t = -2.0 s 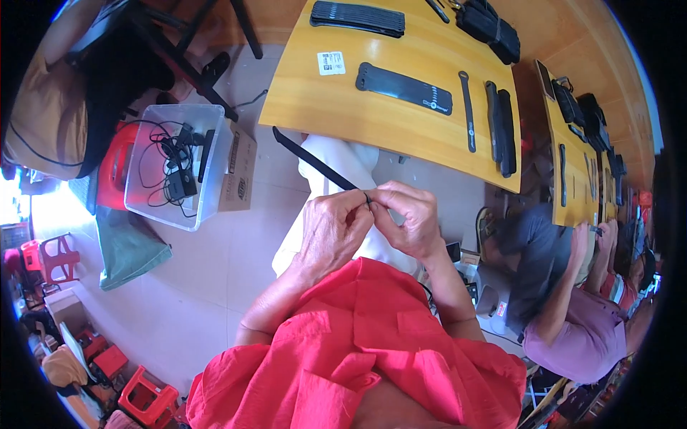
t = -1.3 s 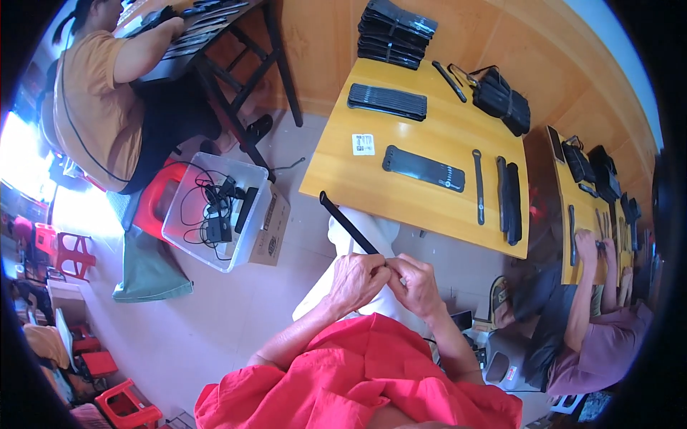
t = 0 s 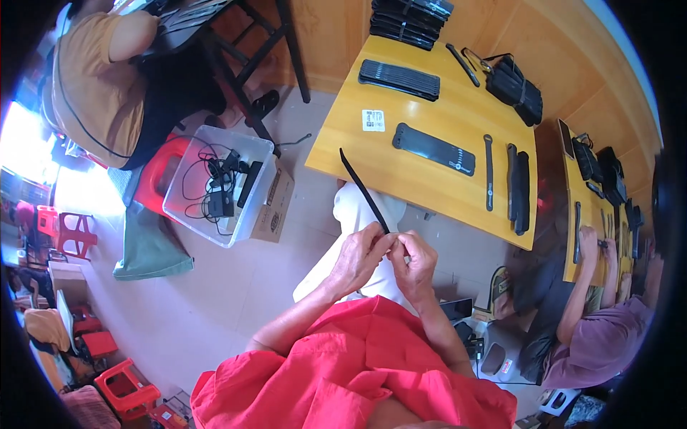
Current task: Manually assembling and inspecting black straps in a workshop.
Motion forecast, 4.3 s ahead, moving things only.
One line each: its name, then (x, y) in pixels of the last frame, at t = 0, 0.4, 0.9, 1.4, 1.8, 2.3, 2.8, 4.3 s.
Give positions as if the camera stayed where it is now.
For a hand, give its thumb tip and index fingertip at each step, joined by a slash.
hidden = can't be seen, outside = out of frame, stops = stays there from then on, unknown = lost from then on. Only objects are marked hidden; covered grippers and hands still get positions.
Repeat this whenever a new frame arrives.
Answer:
black hook-and-loop strap with logo: (364, 191) (351, 202) (355, 211) (364, 211) stops
black hook-and-loop strap with logo: (364, 191) (351, 203) (355, 212) (364, 211) stops
left hand: (391, 237)/(381, 246) (386, 239)/(377, 244) (385, 246)/(377, 250) (386, 248)/(379, 241) (383, 250)/(382, 243) (383, 252)/(381, 246) (385, 249)/(385, 242) (381, 237)/(373, 241)

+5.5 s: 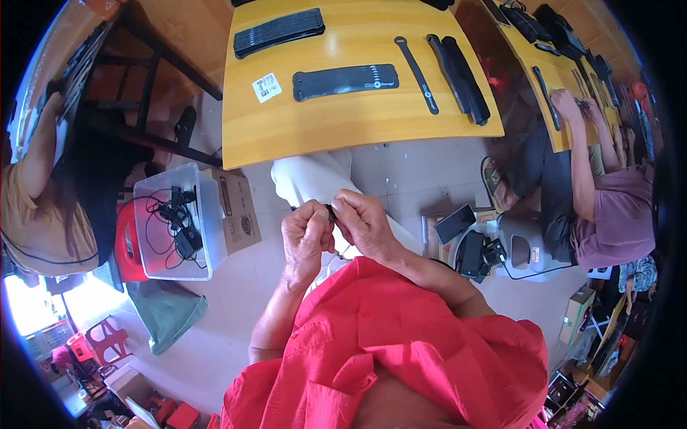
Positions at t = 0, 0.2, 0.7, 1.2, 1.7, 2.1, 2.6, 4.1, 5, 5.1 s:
black hook-and-loop strap with logo: (331, 213) (342, 198) (435, 155) (421, 184) (398, 177) (384, 154) (372, 171) (349, 106) (347, 100) (349, 99)
black hook-and-loop strap with logo: (328, 213) (320, 201) (197, 215) (198, 118) (251, 107) (249, 112) stops
left hand: (320, 208)/(326, 228) (272, 207)/(278, 232) (137, 259)/(144, 262) (158, 136)/(175, 153) (234, 148)/(249, 153) (238, 158)/(244, 166) (285, 164)/(282, 147) (296, 111)/(296, 105) stops
right hand: (335, 202)/(345, 221) (379, 173)/(386, 196) (483, 139)/(479, 153) (447, 155)/(450, 175) (428, 158)/(430, 177) (419, 156)/(420, 157) (414, 182)/(414, 176) (408, 102)/(407, 100) (402, 95)/(402, 92) (403, 94)/(403, 90)

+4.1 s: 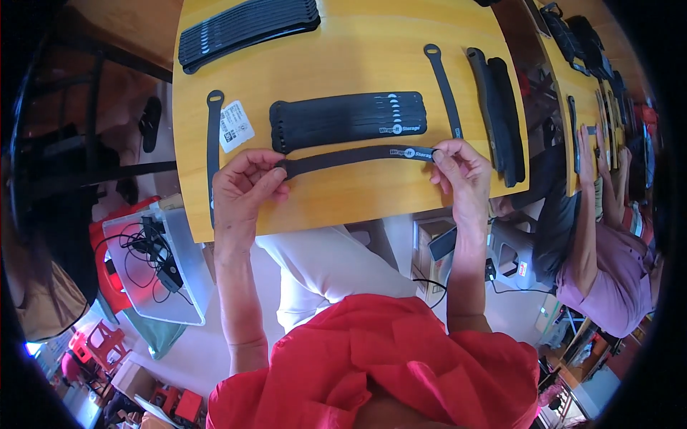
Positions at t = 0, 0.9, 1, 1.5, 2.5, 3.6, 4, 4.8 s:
black hook-and-loop strap with logo: (356, 156) (353, 138) stops
left hand: (280, 169)/(280, 156) (274, 151)/(272, 145) (275, 151)/(273, 144) (275, 149)/(271, 143) (280, 148)/(273, 143) (277, 145)/(271, 143) (276, 139)/(273, 137) (222, 146)/(204, 140)
right hand: (436, 155)/(435, 151) (427, 138)/(428, 131) (429, 136)/(430, 129) (428, 134)/(431, 128) (431, 134)/(432, 129) (424, 130)/(427, 127) (427, 119)/(428, 120) (433, 118)/(432, 116)

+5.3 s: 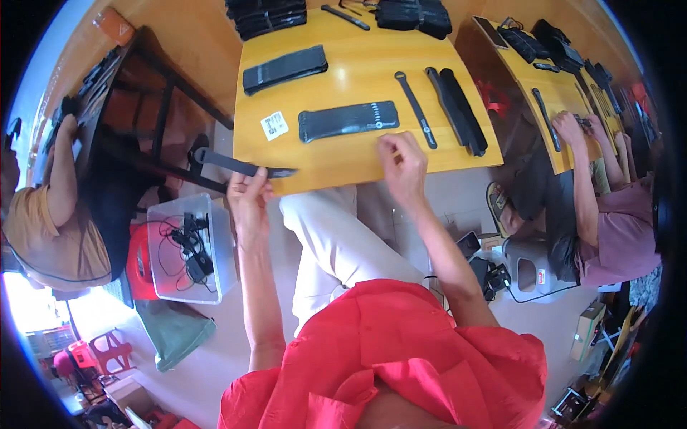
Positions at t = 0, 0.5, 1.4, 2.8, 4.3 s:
black hook-and-loop strap with logo: (245, 167) (317, 193) (354, 148) (353, 137) (353, 134)
left hand: (265, 168)/(261, 162) (324, 193)/(319, 186) (297, 152)/(297, 149) (302, 146)/(300, 144) (302, 142)/(300, 142)
right hand: (382, 146)/(385, 139) (373, 212)/(367, 207) (411, 148)/(411, 148) (406, 129)/(408, 130) (405, 130)/(408, 130)

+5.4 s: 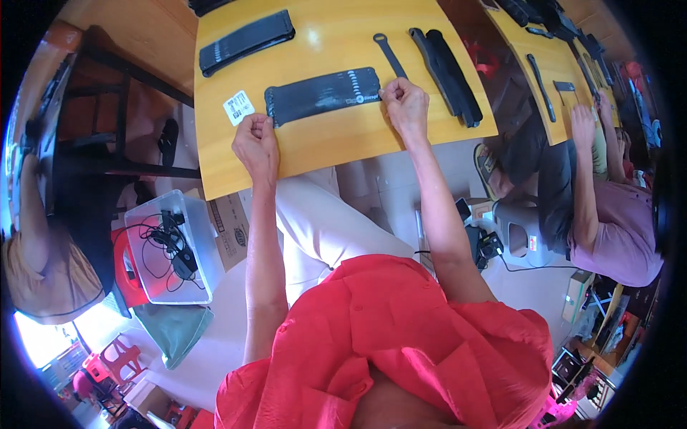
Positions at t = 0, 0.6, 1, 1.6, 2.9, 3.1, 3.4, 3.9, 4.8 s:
black hook-and-loop strap with logo: (393, 60) (400, 78) (367, 116) (340, 187) (326, 116) stops
left hand: (265, 119)/(264, 121) (244, 116)/(251, 119) (267, 125)/(258, 117) (297, 202)/(303, 199) (268, 131)/(266, 127) stops
right hand: (382, 90)/(387, 95) (414, 100)/(421, 93) (394, 144)/(389, 135) (391, 173)/(383, 167) (385, 107)/(384, 106) (385, 105)/(385, 105) stops

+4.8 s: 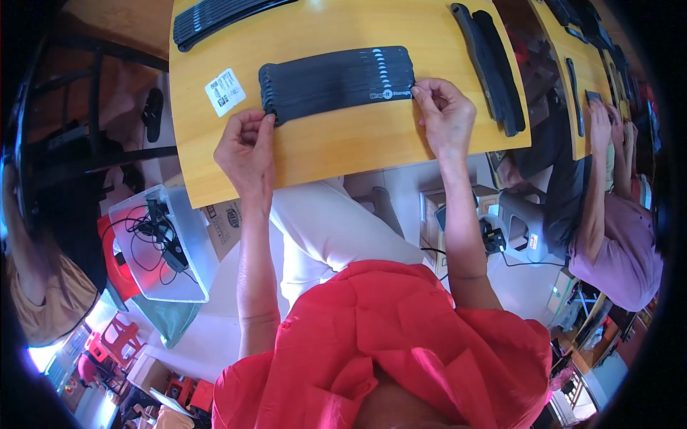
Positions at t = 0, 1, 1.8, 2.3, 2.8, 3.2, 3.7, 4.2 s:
sheet of overlapping black straps: (337, 82) (337, 82) (343, 75) (340, 76) (532, 167) (353, 368) (317, 317) (306, 207)
left hand: (268, 116)/(264, 114) (268, 110)/(264, 111) (268, 51)/(248, 75) (265, 54)/(253, 72) outside/(300, 34) (147, 238)/(142, 268) (264, 341)/(201, 316) (219, 212)/(186, 153)
right hand: (416, 90)/(418, 88) (415, 85)/(417, 87) (437, 73)/(434, 71) (424, 72)/(421, 72) (457, 78)/(448, 70) (441, 86)/(420, 80) (390, 236)/(345, 216) (393, 187)/(389, 144)

